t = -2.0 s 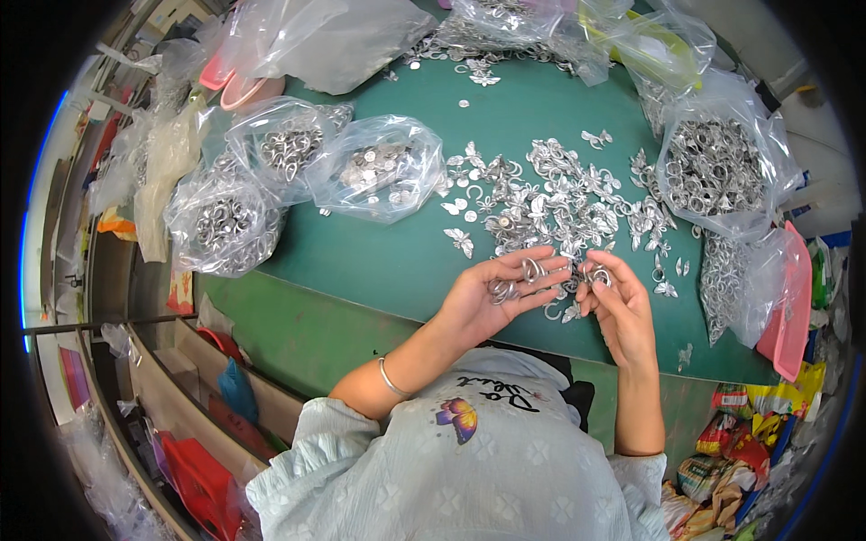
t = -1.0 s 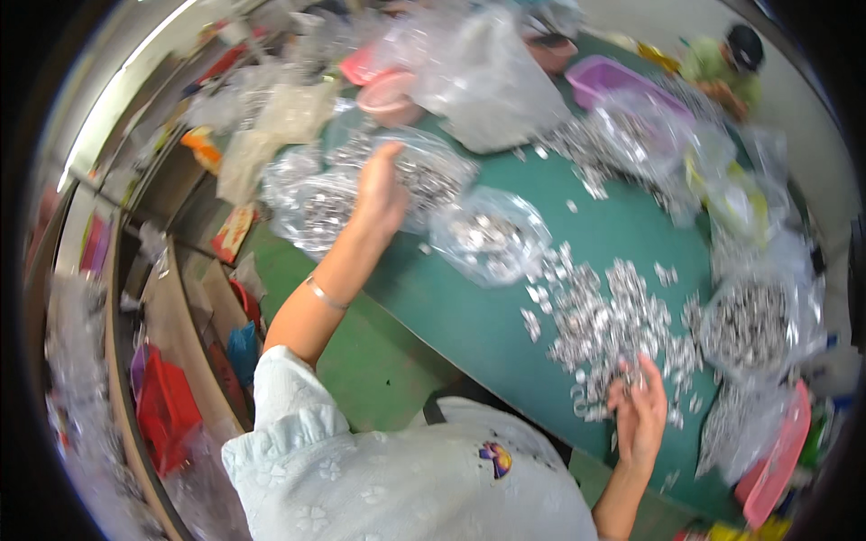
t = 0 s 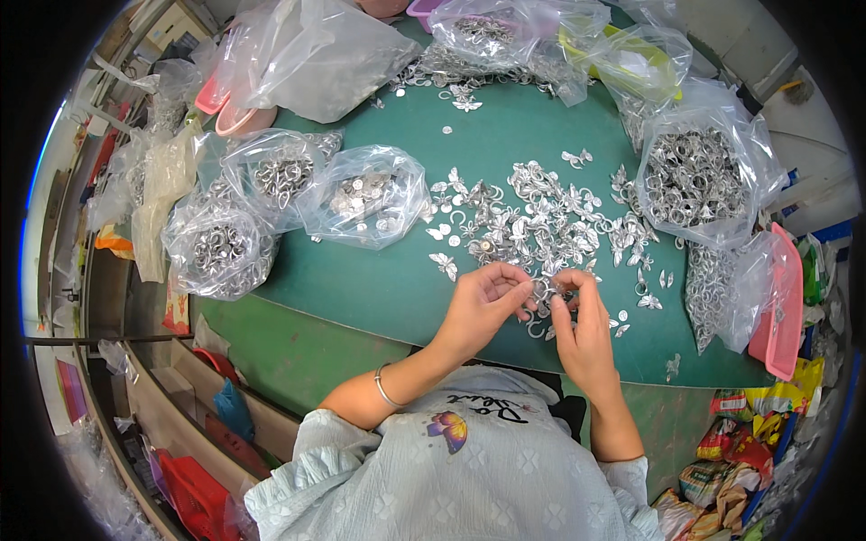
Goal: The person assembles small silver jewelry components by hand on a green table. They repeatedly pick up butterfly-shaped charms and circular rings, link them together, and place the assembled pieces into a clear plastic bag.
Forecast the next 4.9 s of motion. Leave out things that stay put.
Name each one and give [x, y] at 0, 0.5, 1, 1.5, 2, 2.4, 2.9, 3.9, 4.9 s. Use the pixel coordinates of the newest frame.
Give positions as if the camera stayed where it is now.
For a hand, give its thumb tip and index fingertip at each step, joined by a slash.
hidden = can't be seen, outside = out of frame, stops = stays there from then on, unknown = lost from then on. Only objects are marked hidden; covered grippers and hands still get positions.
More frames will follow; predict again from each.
tangled cluster of silver rings: [544, 289] [542, 302] [538, 300] [544, 296] [547, 296] [547, 305] [541, 305] [541, 311] [530, 319]
left hand: [528, 288]/[529, 281] [532, 298]/[538, 283] [519, 282]/[530, 283] [523, 296]/[527, 275] [530, 310]/[535, 289] [530, 309]/[536, 294] [531, 319]/[537, 292] [525, 325]/[534, 305] [521, 312]/[527, 296]
right hand: [553, 304]/[557, 288] [557, 306]/[553, 298] [548, 306]/[544, 292] [567, 286]/[555, 309] [579, 277]/[566, 311] [578, 289]/[562, 317] [564, 292]/[552, 321] [553, 315]/[546, 315] [550, 322]/[535, 344]

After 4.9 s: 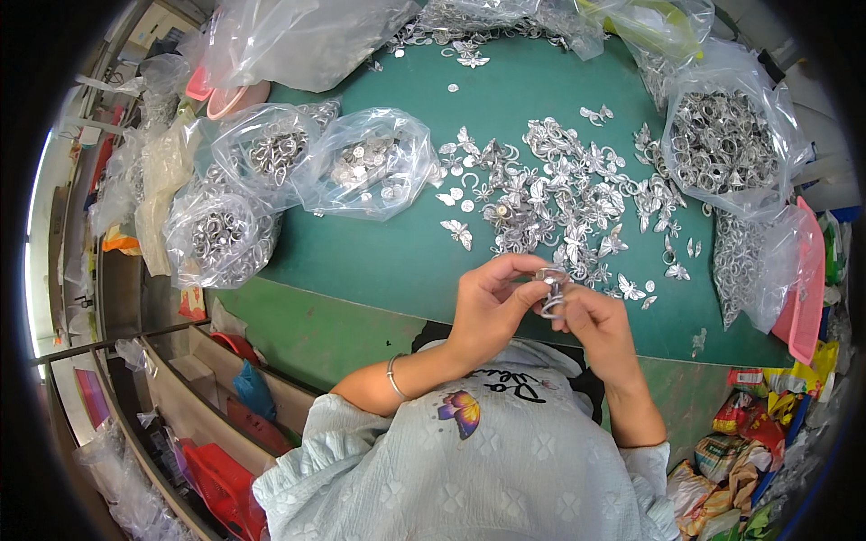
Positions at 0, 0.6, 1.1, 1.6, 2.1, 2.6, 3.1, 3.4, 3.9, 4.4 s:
tangled cluster of silver rings: [552, 292] [561, 291] [559, 310] [563, 306] [560, 296] [546, 323] [545, 312] [537, 283] [544, 285] [546, 291]
left hand: [543, 284]/[549, 267] [541, 292]/[559, 270] [538, 298]/[559, 286] [545, 297]/[561, 283] [545, 297]/[554, 285] [545, 309]/[550, 304] [541, 300]/[551, 299] [526, 297]/[536, 265] [528, 301]/[532, 268] [525, 301]/[525, 283]
right hand: [574, 296]/[558, 319] [571, 290]/[570, 289] [575, 310]/[575, 308] [583, 308]/[577, 300] [578, 297]/[572, 284] [577, 315]/[576, 306] [590, 308]/[581, 292] [600, 263]/[577, 246] [548, 291]/[549, 282] [563, 280]/[549, 285]

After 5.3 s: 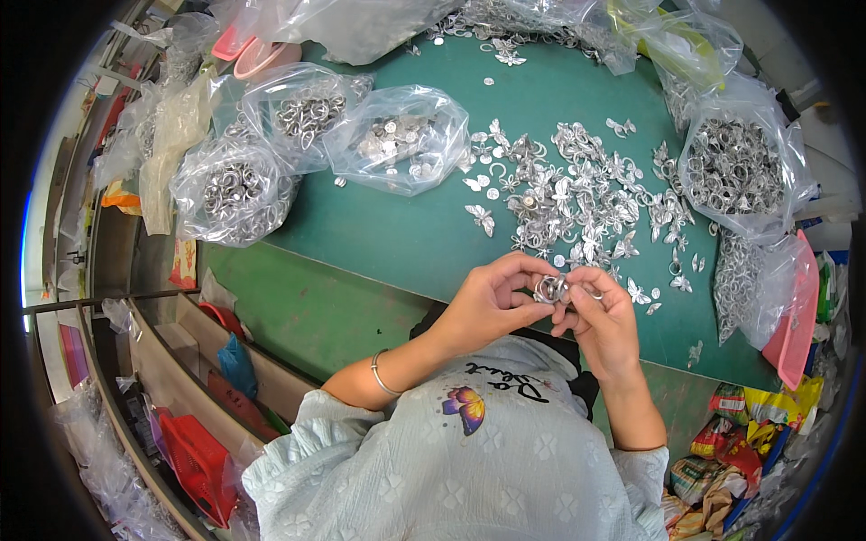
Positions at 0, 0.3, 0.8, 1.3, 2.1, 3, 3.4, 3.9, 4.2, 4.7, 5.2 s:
tangled cluster of silver rings: [553, 289] [554, 291] [558, 302] [550, 290] [584, 303] [571, 283] [559, 295] [567, 289] [578, 257] [534, 275] [525, 280]
left hand: [547, 303]/[557, 276] [541, 302]/[552, 277] [549, 321]/[555, 288] [541, 309]/[554, 281] [519, 264]/[535, 247] [536, 280]/[543, 280] [535, 277]/[543, 277] [503, 230]/[535, 234] [504, 221]/[544, 227] [508, 228]/[552, 226] [529, 262]/[551, 244]
right hand: [578, 286]/[564, 276] [568, 293]/[559, 281] [573, 294]/[568, 296] [576, 301]/[567, 286] [584, 280]/[590, 291] [566, 286]/[566, 273] [563, 289]/[562, 297] [566, 270]/[577, 279] [592, 242]/[585, 252] [544, 285]/[541, 276] [538, 272]/[539, 264]

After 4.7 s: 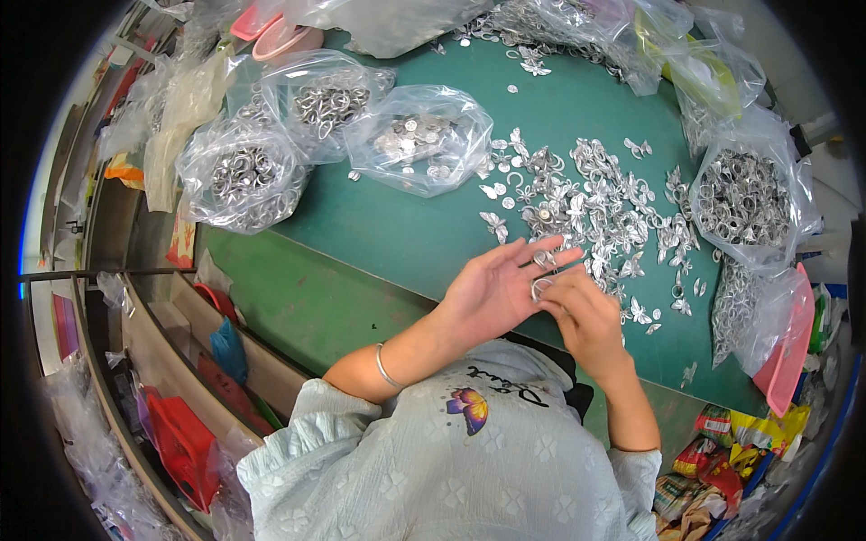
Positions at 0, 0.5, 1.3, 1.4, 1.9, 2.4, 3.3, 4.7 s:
tangled cluster of silver rings: [543, 288] [533, 292] [525, 267] [524, 264] [519, 248] hidden hidden hidden
bunch of silver rings and charms: hidden hidden hidden hidden hidden hidden [634, 235] [637, 260]
left hand: [522, 240]/[564, 242] [539, 275]/[561, 258] [289, 103]/[301, 89] [314, 122]/[321, 100] [518, 233]/[561, 240] [265, 141]/[266, 135] [525, 230]/[528, 209] [517, 244]/[528, 232]
right hand: [551, 299]/[550, 291] [546, 285]/[548, 278] [553, 267]/[549, 277] [559, 258]/[553, 267] [525, 286]/[520, 267] [566, 281]/[564, 274] [628, 232]/[631, 226] [651, 253]/[650, 263]

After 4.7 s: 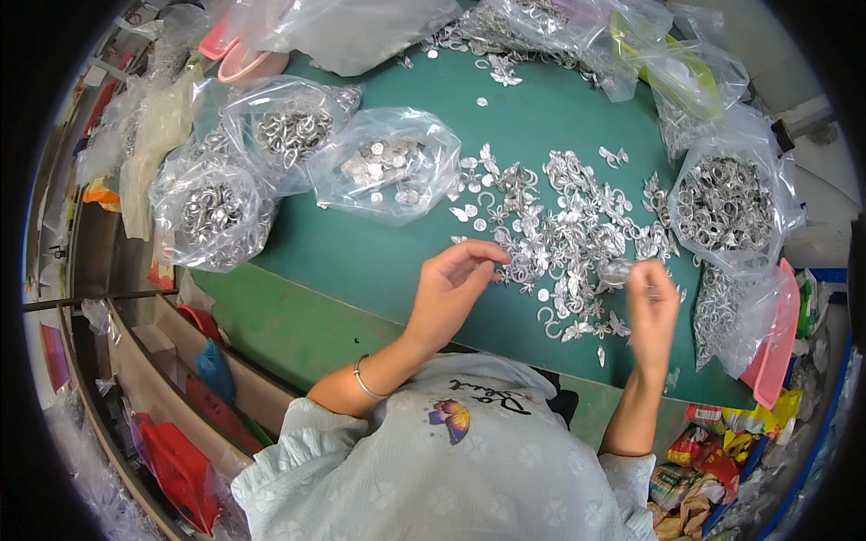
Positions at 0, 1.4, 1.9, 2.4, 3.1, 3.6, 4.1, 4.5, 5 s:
bunch of silver rings and charms: [616, 273] [690, 316] [612, 301] [592, 311] [580, 316] [562, 300] stops
left hand: [492, 266]/[503, 253] [511, 221]/[534, 203] [596, 312]/[612, 276] [585, 319]/[593, 299] [564, 304]/[572, 312] [550, 283]/[561, 292] [565, 309]/[573, 289] [558, 315]/[566, 299] [551, 302]/[560, 297]
right hand: [630, 266]/[629, 276] [702, 309]/[692, 314] [629, 305]/[620, 309] [607, 312]/[606, 317] [594, 311]/[592, 302] [574, 304]/[576, 287] [587, 303]/[586, 297] [576, 314]/[569, 320] [572, 322]/[580, 324]

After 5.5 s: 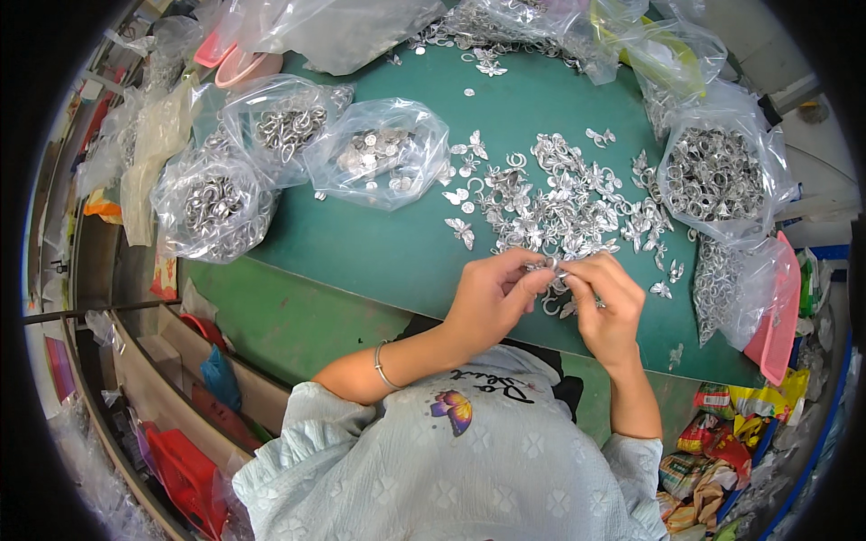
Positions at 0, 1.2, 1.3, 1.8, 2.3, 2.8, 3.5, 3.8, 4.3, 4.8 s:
bunch of silver rings and charms: [553, 269] [557, 282] [553, 285] [554, 292] [550, 271] [582, 263] [555, 262] [560, 265] [545, 263] [550, 268]
left hand: [542, 276]/[545, 272] [538, 288]/[545, 273] [537, 290]/[544, 276] [539, 281]/[543, 281] [529, 267]/[534, 267] [530, 297]/[522, 293] [543, 263]/[551, 242] [537, 258]/[547, 257] [535, 259]/[544, 243] [532, 263]/[551, 251]
right hand: [569, 272]/[569, 265] [558, 276]/[551, 265] [559, 277]/[552, 266] [569, 272]/[556, 277] [551, 279]/[547, 260] [602, 256]/[585, 250] [568, 268]/[558, 252] [576, 262]/[569, 255] [552, 279]/[560, 254] [573, 263]/[569, 261]

